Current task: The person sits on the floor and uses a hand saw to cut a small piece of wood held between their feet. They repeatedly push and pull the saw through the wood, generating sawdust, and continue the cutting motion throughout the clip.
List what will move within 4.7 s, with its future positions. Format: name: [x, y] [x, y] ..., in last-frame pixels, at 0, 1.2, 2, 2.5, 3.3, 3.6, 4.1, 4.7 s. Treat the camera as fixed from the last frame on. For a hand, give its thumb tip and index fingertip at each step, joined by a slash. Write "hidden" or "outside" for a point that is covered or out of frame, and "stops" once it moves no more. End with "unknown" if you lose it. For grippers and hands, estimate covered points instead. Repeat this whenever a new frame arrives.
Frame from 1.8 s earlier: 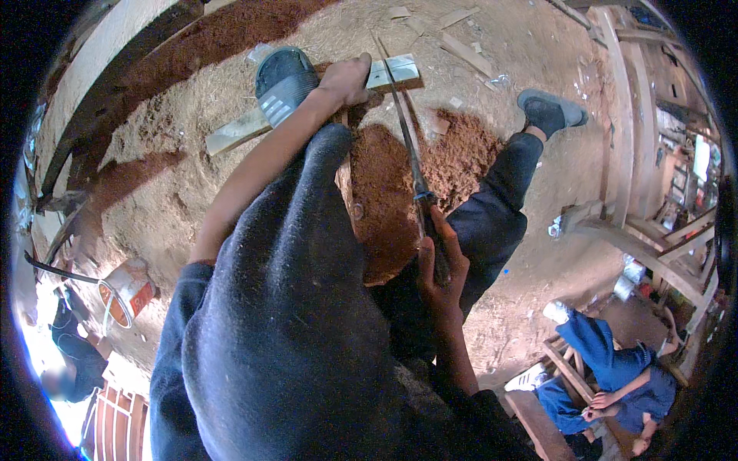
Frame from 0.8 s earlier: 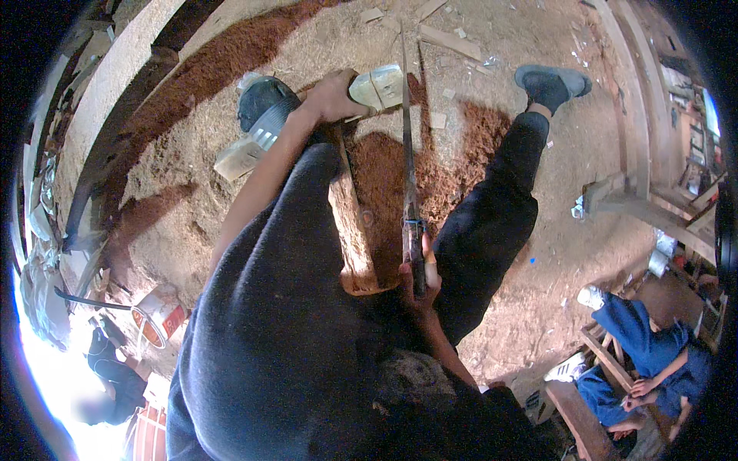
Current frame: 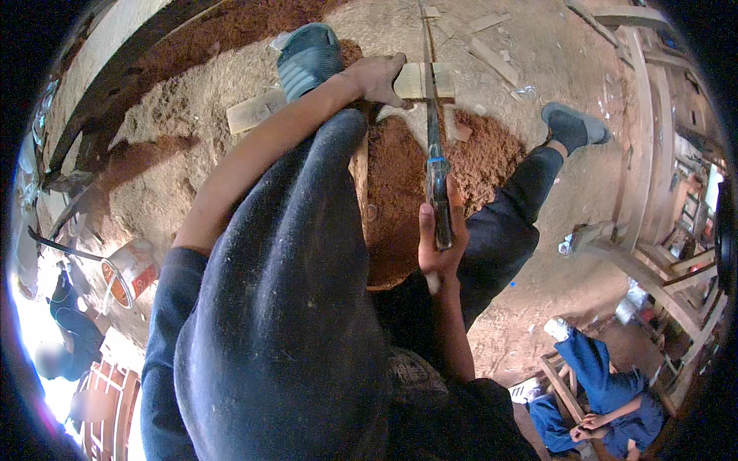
hand saw with dark handle and blue band: [435, 138] [433, 123] [434, 177] [436, 230] [430, 230] [432, 233] [430, 184] [436, 235]
small pale wooden plank: [404, 81] [406, 78] [392, 70] [390, 66] [381, 62] [385, 63] stops
left hand: [402, 103]/[398, 64] [405, 104]/[395, 64] [388, 93]/[383, 60] [383, 88]/[381, 55] [381, 92]/[374, 59] [385, 86]/[375, 55] [390, 83]/[383, 51] [386, 89]/[378, 53]
right hand: [427, 207]/[448, 179] [429, 179]/[449, 154] [421, 245]/[443, 220] [425, 308]/[449, 281] [427, 319]/[432, 296] [428, 319]/[432, 298] [427, 266]/[432, 251] [428, 310]/[435, 287]

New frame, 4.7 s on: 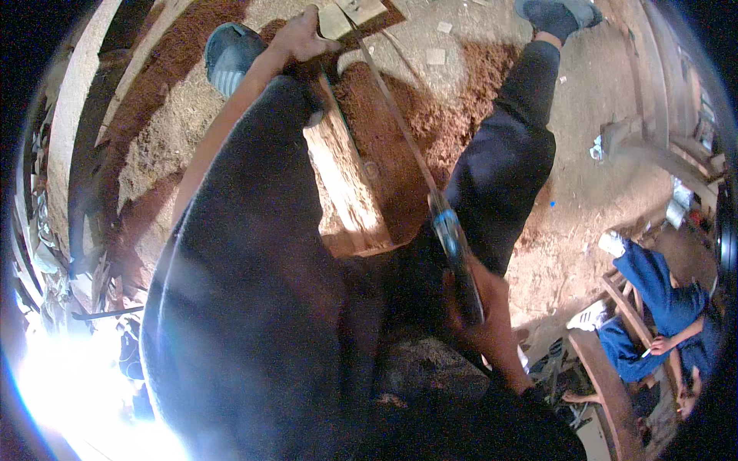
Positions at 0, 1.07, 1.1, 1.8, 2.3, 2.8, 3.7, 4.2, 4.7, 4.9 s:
hand saw with dark handle and blue band: [427, 175] [407, 162] [400, 153] [421, 157] [400, 119] [408, 144] [407, 152] [403, 97] [387, 93] [381, 94]
small pale wooden plank: [329, 23] [319, 22] [318, 28] [323, 23] [322, 22] [325, 23] [321, 25] [314, 41] stops
left hand: [338, 46]/[316, 18] [331, 46]/[310, 20] [328, 45]/[307, 19] [326, 46]/[309, 22] [327, 44]/[316, 14] [329, 50]/[314, 19] [326, 49]/[308, 18] [252, 163]/[258, 147] [465, 173]/[460, 161] [459, 175]/[455, 164]
right hand: [441, 261]/[443, 233] [425, 247]/[425, 222] [422, 243]/[421, 223] [443, 240]/[445, 235] [415, 202]/[417, 194] [428, 237]/[435, 225] [418, 232]/[423, 227] [414, 161]/[417, 152] [396, 166]/[405, 167] [391, 165]/[401, 167]

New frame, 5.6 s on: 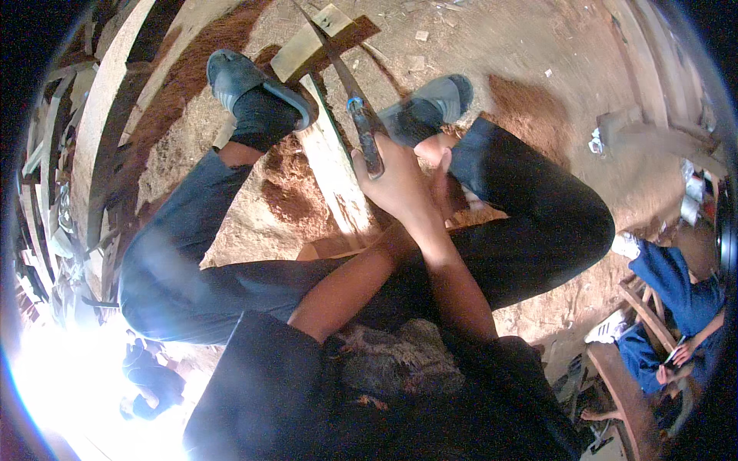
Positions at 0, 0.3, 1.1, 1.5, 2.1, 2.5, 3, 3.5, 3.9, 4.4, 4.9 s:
left hand: [456, 168]/[437, 161] [448, 165]/[421, 159] [443, 162]/[416, 164] [439, 159]/[410, 158] [432, 149]/[404, 145] [430, 144]/[401, 141] [427, 142]/[399, 138] [436, 135]/[409, 130] [433, 130]/[406, 123] [433, 129]/[410, 125] [442, 144]/[421, 118]
right hand: [358, 155]/[367, 156] [358, 155]/[369, 156] [356, 156]/[367, 158] [357, 156]/[369, 157] [359, 159]/[372, 153] [363, 156]/[373, 153] [356, 157]/[367, 155] [365, 155]/[375, 144] [359, 158]/[368, 141] [360, 161]/[372, 147] [372, 153]/[380, 146]

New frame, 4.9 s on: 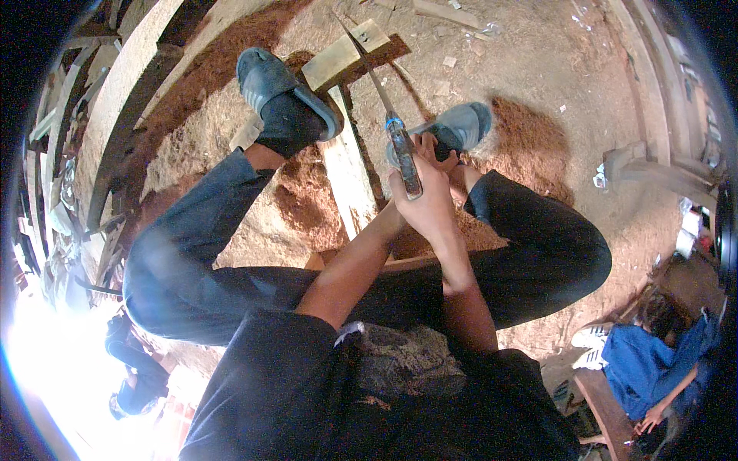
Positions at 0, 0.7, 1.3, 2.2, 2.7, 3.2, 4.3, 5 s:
hand saw with dark handle and blue band: [389, 107] [423, 110] [408, 103] [373, 86] [367, 79] [409, 127] [391, 103] [385, 94]
small pale wooden plank: [327, 62] [327, 62] [327, 62] [304, 79] [304, 80] [306, 80] [346, 58] [342, 55]
left hand: [452, 166]/[434, 139] [431, 178]/[430, 166] [386, 119]/[371, 112] [364, 68]/[334, 46] [363, 67]/[333, 47] [364, 67]/[333, 44] [362, 69]/[348, 37] [360, 68]/[350, 46]
right hand: [391, 173]/[398, 165] [444, 196]/[454, 192] [427, 174]/[434, 181] [391, 144]/[397, 143] [377, 132]/[388, 137] [425, 190]/[423, 182] [408, 165]/[418, 174] [402, 153]/[409, 154]

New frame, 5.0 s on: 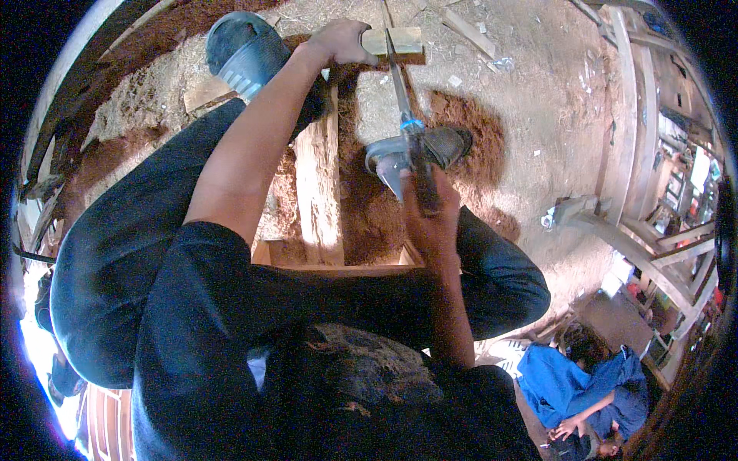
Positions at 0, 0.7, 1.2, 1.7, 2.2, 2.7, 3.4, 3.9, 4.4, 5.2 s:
hand saw with dark handle and blue band: [406, 111] [414, 185] [410, 176] [409, 177] [401, 182] [396, 184] [408, 174] [413, 219] [412, 247] [403, 198]
small pale wooden plank: [364, 44] [362, 44] [363, 43] [363, 38] [357, 37] [352, 39] [344, 27] [358, 59] [363, 59] [365, 56]
left hand: [374, 63]/[371, 35] [378, 57]/[358, 28] [379, 55]/[354, 25] [370, 51]/[352, 24] [367, 47]/[351, 21] [363, 55]/[348, 28] [355, 52]/[338, 33] [376, 79]/[350, 48] [370, 78]/[350, 48] [367, 80]/[355, 45]
right hand: [404, 176]/[408, 178] [406, 273]/[414, 262] [403, 277]/[407, 272] [402, 267]/[408, 265] [401, 268]/[405, 264] [394, 281]/[401, 265] [406, 273]/[413, 261] [414, 305]/[420, 309] [405, 327]/[411, 333] [392, 286]/[393, 285]

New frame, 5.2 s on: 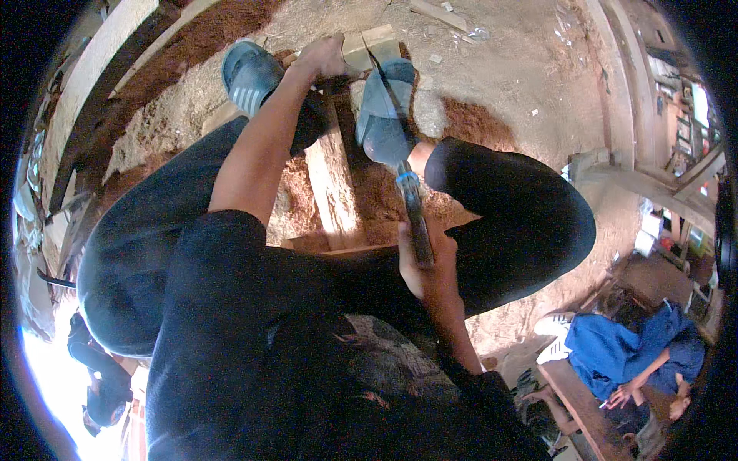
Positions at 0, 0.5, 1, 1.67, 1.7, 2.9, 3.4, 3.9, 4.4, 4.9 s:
hand saw with dark handle and blue band: [402, 156] [407, 178] [404, 158] [413, 205] [412, 228] [409, 236] [415, 190] [411, 216] [412, 187] [359, 214]
small pale wooden plank: [348, 53] [345, 50] [346, 52] [355, 59] [357, 71] [350, 52] [350, 53] stops
left hand: [355, 74]/[338, 47] [358, 75]/[337, 42] [360, 71]/[337, 42] [361, 85]/[344, 53] [362, 88]/[344, 56] [361, 74]/[340, 42] [361, 77]/[341, 46] [362, 83]/[343, 49] [364, 77]/[344, 44] [360, 77]/[339, 44]
right hand: [409, 243]/[411, 243] [414, 257]/[418, 244] [407, 241]/[412, 238] [410, 268]/[417, 267] [409, 275]/[415, 274] [425, 331]/[429, 324] [416, 275]/[421, 269] [408, 283]/[413, 278] [409, 261]/[412, 267] [393, 301]/[397, 298]

